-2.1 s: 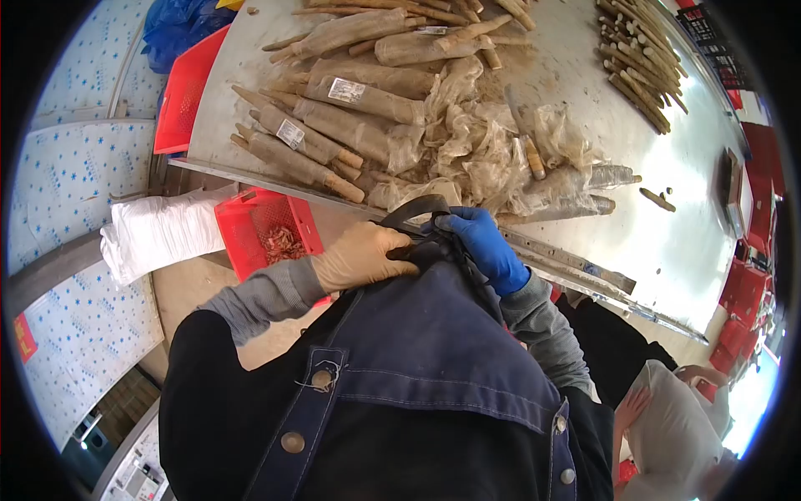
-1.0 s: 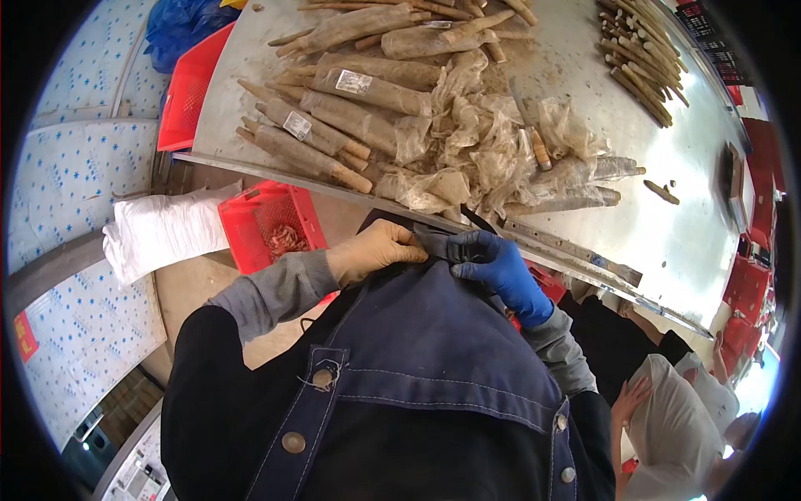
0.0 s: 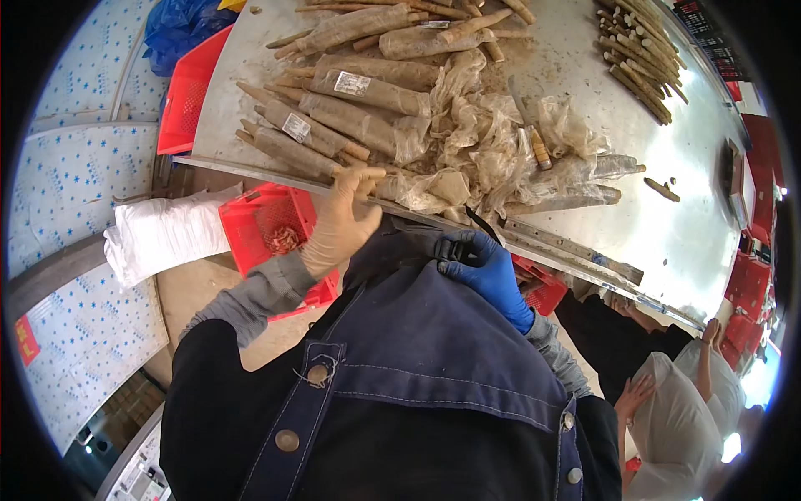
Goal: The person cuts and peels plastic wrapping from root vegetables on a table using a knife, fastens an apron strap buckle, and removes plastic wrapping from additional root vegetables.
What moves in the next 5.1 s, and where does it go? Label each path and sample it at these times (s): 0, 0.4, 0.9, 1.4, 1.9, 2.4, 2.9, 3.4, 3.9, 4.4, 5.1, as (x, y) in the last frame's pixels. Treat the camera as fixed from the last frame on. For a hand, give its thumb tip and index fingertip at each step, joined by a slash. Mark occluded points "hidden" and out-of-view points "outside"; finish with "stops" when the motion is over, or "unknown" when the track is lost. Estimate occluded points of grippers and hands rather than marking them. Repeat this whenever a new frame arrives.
left hand: (387, 208)/(385, 181) (425, 251)/(409, 249) (414, 238)/(387, 248) (443, 202)/(437, 197) (434, 245)/(425, 230) (440, 243)/(431, 238) (449, 241)/(444, 239) (448, 251)/(446, 242) (447, 244)/(444, 239) (427, 220)/(430, 214) (395, 209)/(391, 200)
right hand: (442, 268)/(448, 241) (441, 260)/(444, 233) (424, 263)/(426, 235) (448, 222)/(444, 215) (451, 217)/(442, 216) (472, 256)/(473, 251) (470, 246)/(476, 254) (474, 246)/(477, 225) (473, 251)/(478, 221) (464, 247)/(456, 231) (451, 236)/(460, 228)

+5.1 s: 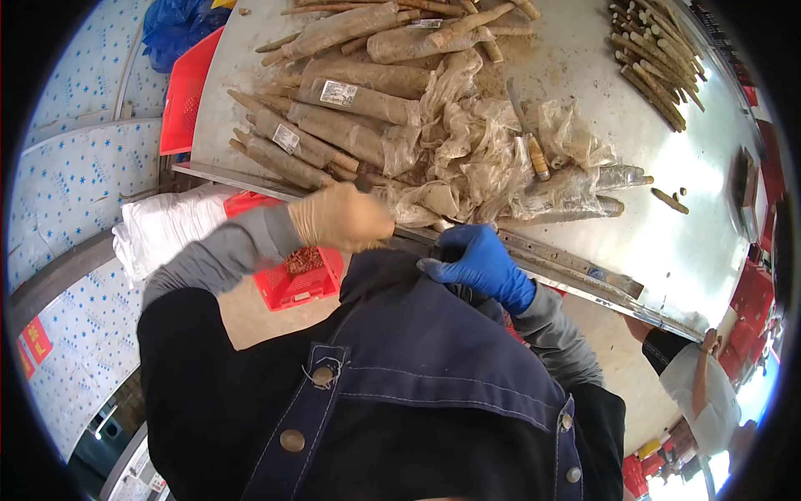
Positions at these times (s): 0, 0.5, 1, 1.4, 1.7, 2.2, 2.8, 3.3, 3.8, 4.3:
left hand: (372, 238)/(367, 230) (384, 234)/(398, 195) (362, 276)/(370, 264) (138, 208)/(130, 186) unknown
right hand: (424, 268)/(438, 255) (512, 244)/(515, 227) (442, 284)/(444, 266) (543, 171)/(543, 172) (524, 156)/(534, 161) (535, 148)/(538, 145) (421, 282)/(412, 259) (386, 308)/(388, 289) (481, 394)/(477, 384) (475, 389)/(479, 379)

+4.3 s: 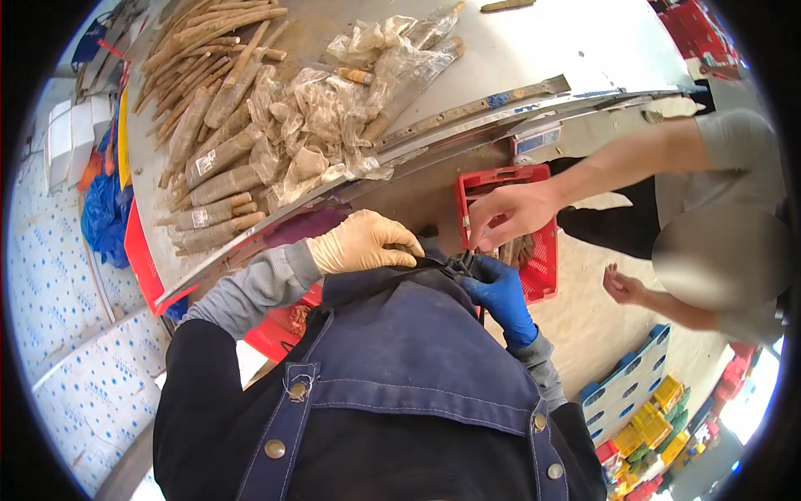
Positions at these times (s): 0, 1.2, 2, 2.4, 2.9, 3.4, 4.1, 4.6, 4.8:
left hand: (414, 270)/(420, 254) (427, 275)/(415, 264) (425, 274)/(419, 264) (428, 273)/(422, 264) (433, 258)/(424, 251) (388, 244)/(377, 237) (255, 327)/(267, 328) (291, 333)/(294, 344) (283, 321)/(283, 329)
right hand: (460, 279)/(461, 268) (521, 309)/(512, 296) (573, 322)/(545, 289) (560, 332)/(538, 305) (559, 321)/(538, 297) (544, 303)/(525, 284) (351, 79)/(349, 82) (339, 78)/(343, 66) (344, 69)/(343, 58)

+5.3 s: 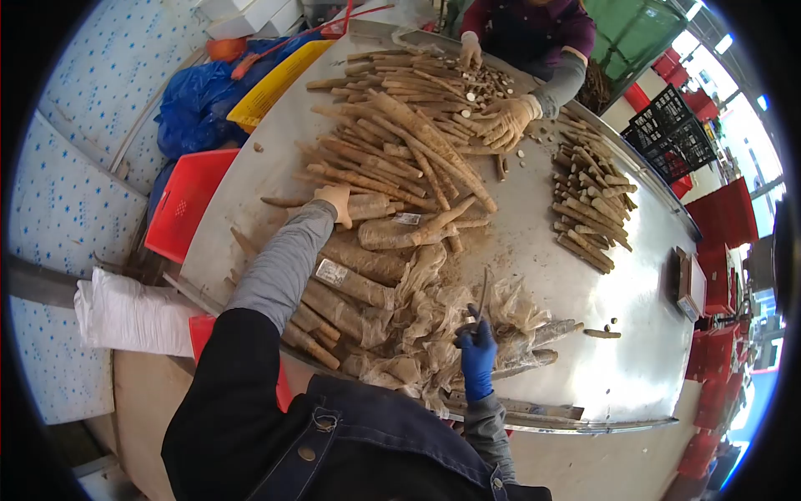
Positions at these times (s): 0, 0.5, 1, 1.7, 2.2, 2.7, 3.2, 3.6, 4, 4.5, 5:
curved knife with wooden handle: (479, 319) (463, 274) (441, 266) (459, 304) (481, 256) (414, 257) (544, 307) (492, 301) (490, 290) (444, 279) (460, 255)
plastic-wrapped bundle of yams: (353, 207) (371, 164) (414, 269) (400, 255) (432, 288) (379, 249) (370, 160) (354, 211) (354, 211) hidden hidden
plastic-wrapped bundle of yams: (405, 232) (405, 232) (405, 232) (405, 232) (405, 232) (405, 232) (405, 232) (412, 232) (437, 252) (426, 255) (427, 261)
clear plastic wrapper: hidden hidden hidden hidden hidden (401, 224) (499, 309) hidden hidden hidden hidden
left hand: (348, 226)/(342, 192) (384, 188)/(383, 152) (413, 251)/(420, 253) (387, 217)/(402, 226) (430, 289)/(432, 276) (400, 245)/(417, 240) (396, 166)/(391, 170) (400, 247)/(406, 212) (428, 253)/(438, 247) (430, 264)/(431, 247) (435, 275)/(427, 251)
right hand: (464, 333)/(472, 308) (457, 276)/(450, 257) (434, 268)/(425, 275) (442, 310)/(444, 300) (466, 258)/(470, 261) (416, 238)/(406, 236) (552, 294)/(543, 295) (496, 300)/(494, 289) (490, 284)/(473, 281) (437, 270)/(437, 281) (447, 258)/(465, 230)

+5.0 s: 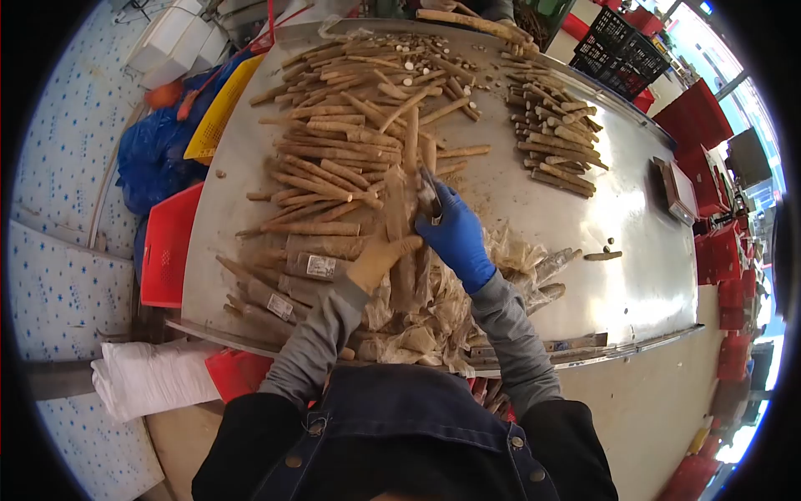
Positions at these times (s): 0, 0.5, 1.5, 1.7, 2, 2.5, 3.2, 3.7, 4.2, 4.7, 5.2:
curved knife with wooden handle: (432, 207) (450, 232) (415, 262) (454, 248) (503, 238) (491, 248) (473, 224) (421, 240) (443, 242) (431, 254) (411, 259)
plastic-wrapped bundle of yams: (405, 225) (404, 261) (373, 233) (361, 233) (325, 166) (315, 180) hidden hidden hidden hidden hidden
plastic-wrapped bundle of yams: (328, 247) (328, 247) (328, 247) (328, 247) (328, 247) (344, 248) (381, 225) (393, 260) (389, 246) (390, 233) (365, 223)
clear plastic wrapper: hidden hidden (404, 251) (419, 224) (466, 228) (446, 241) hidden hidden hidden hidden hidden
left hand: (415, 234)/(403, 216) (400, 260)/(417, 259) (385, 243)/(409, 241) (341, 228)/(368, 217) (309, 146)/(324, 149) (358, 262)/(355, 234) (399, 172)/(402, 181) (398, 208)/(399, 211) (376, 189)/(380, 197) (387, 221)/(395, 209) (393, 223)/(393, 211)
right hand: (421, 213)/(430, 181) (447, 213)/(437, 215) (416, 223)/(398, 224) (465, 217)/(441, 209) (510, 210)/(497, 199) (489, 244)/(487, 237) (459, 202)/(450, 197) (415, 232)/(413, 248) (428, 236)/(429, 233) (433, 218)/(430, 226) (416, 223)/(409, 228)

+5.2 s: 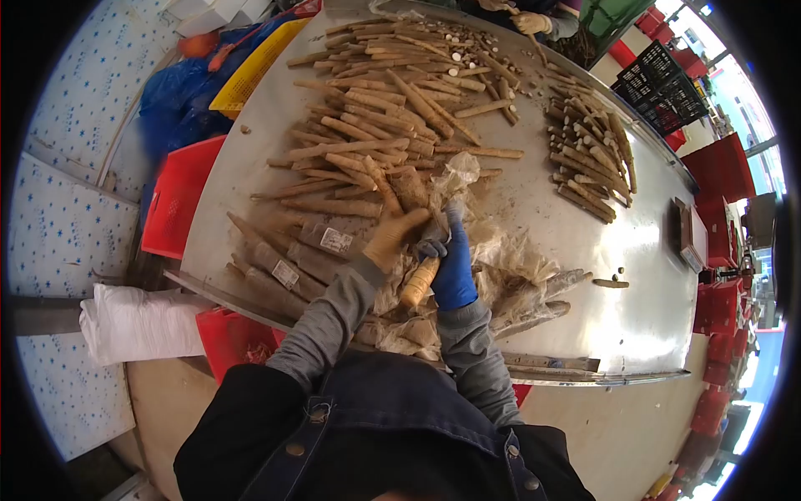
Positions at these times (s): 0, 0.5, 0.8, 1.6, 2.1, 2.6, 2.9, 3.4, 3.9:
curved knife with wooden handle: (434, 250) (450, 283) (499, 294) (539, 295) (483, 222) (459, 173) (439, 261) (493, 192) (430, 242)
plastic-wrapped bundle of yams: (403, 207) (391, 199) (386, 144) (365, 120) stops
plastic-wrapped bundle of yams with label: (338, 242) (338, 242) (338, 242) (348, 247) (432, 235) (433, 237) (411, 201) (439, 216) (387, 194)
clear plastic wrapper: hidden (430, 241) (468, 227) (494, 255) hidden hidden hidden hidden hidden
left hand: (422, 211)/(423, 198) (375, 167)/(382, 163) (359, 110)/(361, 113) (354, 258)/(360, 233) (424, 165)/(435, 173) (445, 201)/(426, 181) (418, 176)/(404, 166) (440, 215)/(428, 191) (406, 196)/(411, 188)
right hand: (446, 215)/(438, 219) (463, 250)/(464, 246) (511, 263)/(511, 261) (532, 272)/(534, 268) (485, 211)/(470, 209) (455, 170)/(460, 184) (435, 262)/(443, 269) (475, 174)/(477, 180) (450, 209)/(442, 216)

